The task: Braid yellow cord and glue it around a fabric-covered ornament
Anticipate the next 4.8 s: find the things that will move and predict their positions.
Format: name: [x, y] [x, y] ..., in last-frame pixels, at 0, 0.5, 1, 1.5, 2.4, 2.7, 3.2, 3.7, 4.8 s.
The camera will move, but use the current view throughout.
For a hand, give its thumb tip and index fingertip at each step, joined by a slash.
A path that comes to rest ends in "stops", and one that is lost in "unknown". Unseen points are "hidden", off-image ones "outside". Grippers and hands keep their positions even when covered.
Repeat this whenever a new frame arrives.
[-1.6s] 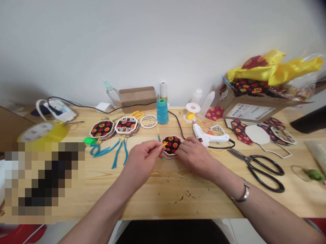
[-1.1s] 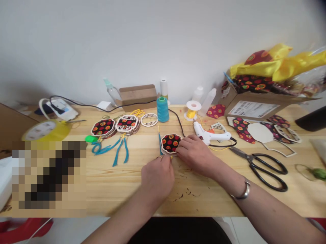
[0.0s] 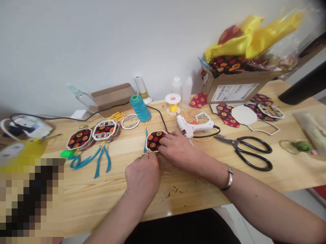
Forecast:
braided yellow cord: [157, 172] [156, 190] [158, 187] [152, 185] [143, 187] [146, 192] [150, 193] [154, 191] hidden
left hand: [152, 157]/[152, 162] [152, 156]/[150, 159] [153, 154]/[150, 155] [154, 152]/[153, 156] [155, 158]/[153, 167] [152, 158]/[151, 167] [153, 156]/[153, 160] stops
right hand: [163, 151]/[164, 153] [163, 151]/[164, 153] [163, 151]/[164, 153] [164, 151]/[164, 153] [163, 147]/[157, 146] [160, 154]/[156, 154] [160, 156]/[156, 155] [160, 156]/[157, 157] [162, 157]/[161, 157]

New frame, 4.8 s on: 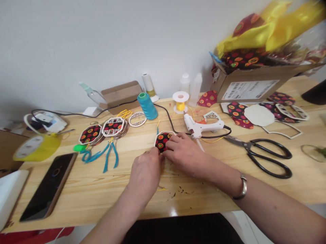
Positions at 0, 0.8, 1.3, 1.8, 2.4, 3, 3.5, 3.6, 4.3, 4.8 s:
octagonal patterned fabric ornament: [165, 142] [164, 142] [163, 142] [164, 145] [164, 149] stops
braided yellow cord: hidden [156, 189] [154, 189] [159, 197] [161, 202] [163, 202] [163, 205] [163, 205] [165, 202] [162, 197]
left hand: [161, 154]/[158, 157] [157, 157]/[159, 153] [157, 156]/[159, 150] [160, 160]/[162, 154] [161, 164]/[161, 164] [162, 164]/[163, 165] [164, 164]/[163, 167] [164, 163]/[163, 167] [164, 164]/[163, 167] [165, 164]/[163, 160]
right hand: [168, 156]/[167, 156] [168, 155]/[169, 157] [167, 156]/[168, 157] [168, 158]/[166, 157] [171, 160]/[165, 158] [171, 158]/[167, 157] [172, 157]/[173, 161] stops

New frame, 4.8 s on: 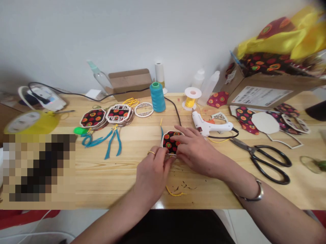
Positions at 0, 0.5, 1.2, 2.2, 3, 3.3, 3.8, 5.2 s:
left hand: [170, 157]/[168, 153] [166, 155]/[168, 150] [165, 155]/[170, 151] [164, 155]/[169, 153] [170, 156]/[170, 156] [170, 157]/[170, 149] [169, 159]/[172, 151] [165, 158]/[172, 152]
right hand: [177, 153]/[179, 155] [180, 154]/[177, 149] [178, 157]/[180, 156] [181, 156]/[182, 161] [181, 158]/[178, 159] [181, 159]/[179, 159] [181, 159]/[179, 158] [178, 159]/[177, 154]

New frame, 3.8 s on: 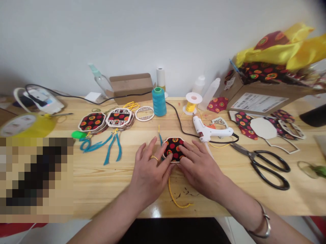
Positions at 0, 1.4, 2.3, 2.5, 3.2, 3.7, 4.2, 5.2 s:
left hand: [171, 164]/[174, 156] [167, 164]/[174, 158] [162, 164]/[170, 158] [163, 163]/[166, 160] [166, 162]/[165, 155] [165, 163]/[164, 154] [162, 162]/[164, 153] [162, 163]/[169, 158]
right hand: [183, 164]/[180, 163] [180, 165]/[179, 159] [181, 163]/[178, 162] [181, 163]/[178, 163] [180, 164]/[181, 166] [176, 162]/[175, 162] [175, 161]/[175, 163] [185, 158]/[185, 161]

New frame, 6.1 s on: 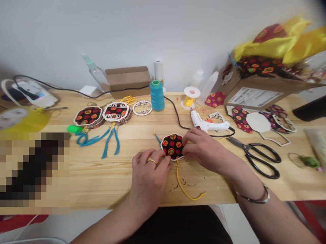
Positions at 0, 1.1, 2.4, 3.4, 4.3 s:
braided yellow cord: [182, 187] [182, 187] [182, 187] [181, 166] [185, 173]
right hand: [185, 152]/[185, 156] [183, 153]/[181, 148] [194, 164]/[186, 161] [184, 167]/[184, 171] [187, 161]/[186, 162]

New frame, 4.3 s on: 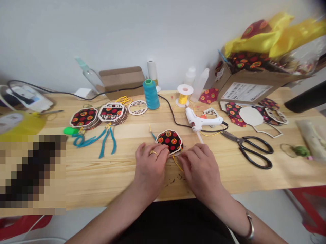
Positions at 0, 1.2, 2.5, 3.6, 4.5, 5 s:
left hand: [167, 154]/[170, 152] [163, 157]/[171, 152] [171, 154]/[167, 133] [171, 160]/[168, 136] [171, 160]/[171, 135] [170, 162]/[170, 135]
right hand: [182, 156]/[182, 158] [183, 156]/[182, 157] [187, 167]/[185, 167] [198, 164]/[184, 155] [195, 162]/[182, 151] [180, 163]/[174, 160]

